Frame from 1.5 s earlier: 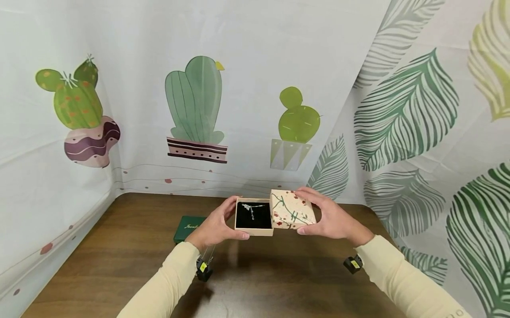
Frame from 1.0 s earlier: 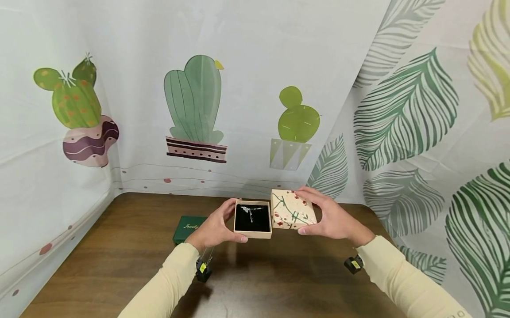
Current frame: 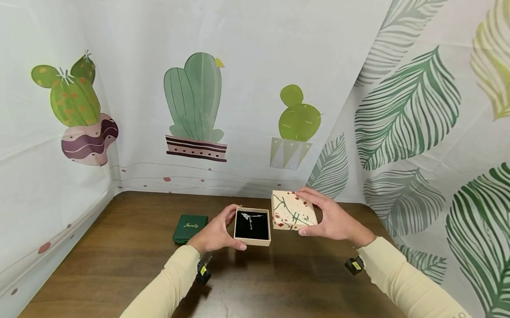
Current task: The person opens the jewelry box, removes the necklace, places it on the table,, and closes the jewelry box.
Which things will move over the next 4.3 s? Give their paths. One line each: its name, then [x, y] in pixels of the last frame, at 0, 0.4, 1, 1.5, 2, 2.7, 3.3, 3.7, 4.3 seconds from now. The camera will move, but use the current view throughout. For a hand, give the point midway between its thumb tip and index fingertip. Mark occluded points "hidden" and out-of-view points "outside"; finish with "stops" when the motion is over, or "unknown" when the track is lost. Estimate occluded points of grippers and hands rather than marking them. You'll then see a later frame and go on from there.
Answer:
beige jewelry box base: [252, 227] [251, 230] [249, 235] [249, 237] [249, 240] stops
black foam insert: [252, 225] [251, 229] [249, 233] [249, 235] [249, 238] stops
silver pendant necklace: [248, 218] [247, 222] [246, 226] [246, 228] stops
left hand: [245, 226] [244, 229] [242, 234] [242, 236] [242, 238] [242, 240] stops

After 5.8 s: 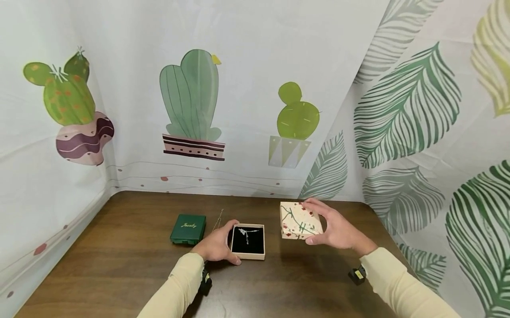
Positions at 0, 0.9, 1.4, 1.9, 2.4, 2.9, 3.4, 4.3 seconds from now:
floral box lid: [300, 221] [300, 228] [298, 232] [297, 234] [297, 237] stops
right hand: [305, 223] [304, 231] [302, 235] [300, 238] [299, 240] [300, 241] [301, 245] [301, 246]

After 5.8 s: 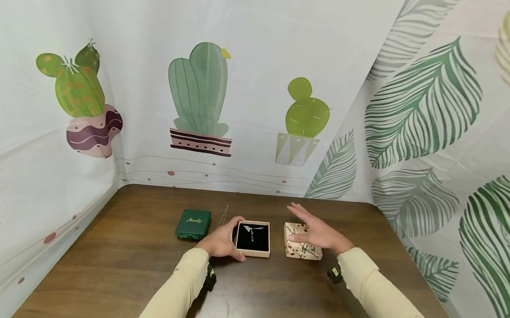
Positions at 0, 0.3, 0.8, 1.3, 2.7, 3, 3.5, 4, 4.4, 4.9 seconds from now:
silver pendant necklace: [250, 230] [250, 230] [250, 230] hidden [248, 229] [250, 227] [252, 224] [252, 220] stops
right hand: [290, 222] [279, 221] [259, 228] [248, 237] [250, 232] [251, 227] [251, 221] [250, 215] stops

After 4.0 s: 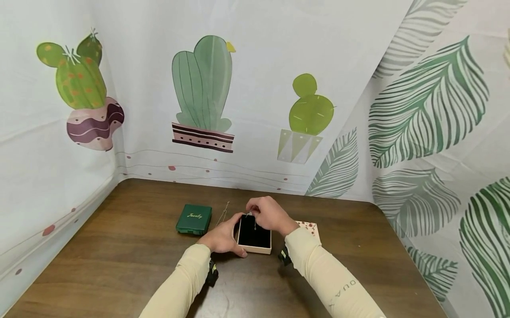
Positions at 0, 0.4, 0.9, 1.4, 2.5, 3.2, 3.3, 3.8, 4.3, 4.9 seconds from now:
black foam insert: [255, 231] [255, 231] [255, 231] [255, 232] [256, 231] [255, 228] [256, 226] [259, 219] stops
silver pendant necklace: [253, 217] [254, 215] [253, 214] [253, 217] [253, 228] [252, 224] [253, 222] [257, 215] [253, 211] [256, 215]
left hand: [248, 234] [249, 234] [249, 234] [249, 235] [247, 234] [249, 234] [248, 233] [249, 218] stops
right hand: [252, 212] [251, 210] [250, 209] [250, 212] [268, 220] [267, 217] [268, 214] [272, 208] [266, 203] [258, 214]

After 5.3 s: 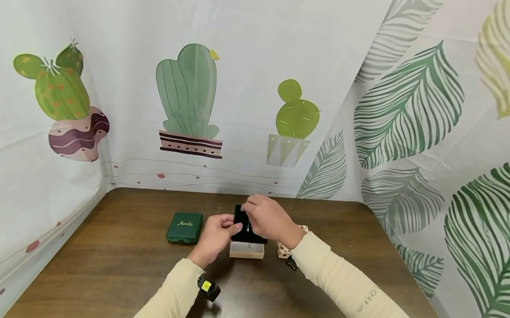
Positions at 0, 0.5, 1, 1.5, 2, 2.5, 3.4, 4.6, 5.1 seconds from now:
silver pendant necklace: [247, 217] [251, 205] [254, 199] [256, 196] [258, 194] [267, 191] [274, 183] [270, 195] [274, 197]
left hand: [244, 224] [244, 227] [242, 229] [240, 230] [240, 231] [239, 232] [236, 230] [232, 230] [231, 229]
right hand: [247, 213] [249, 202] [252, 192] [255, 183] [257, 177] [266, 167] [278, 158] [279, 171] [279, 173]

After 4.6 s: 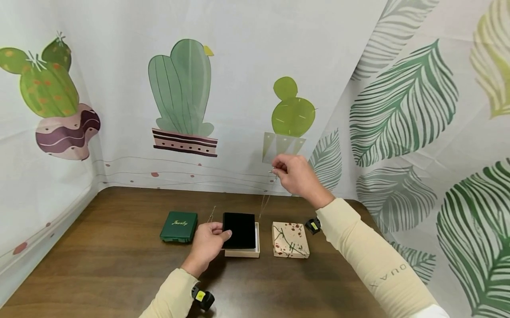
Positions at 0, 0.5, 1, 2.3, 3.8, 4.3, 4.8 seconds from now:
silver pendant necklace: [266, 194] [270, 196] [266, 194] [269, 198] [266, 224] [265, 229] [264, 231]
right hand: [274, 170] [274, 172] [274, 173] [276, 171] [270, 246] [271, 262] [267, 265]

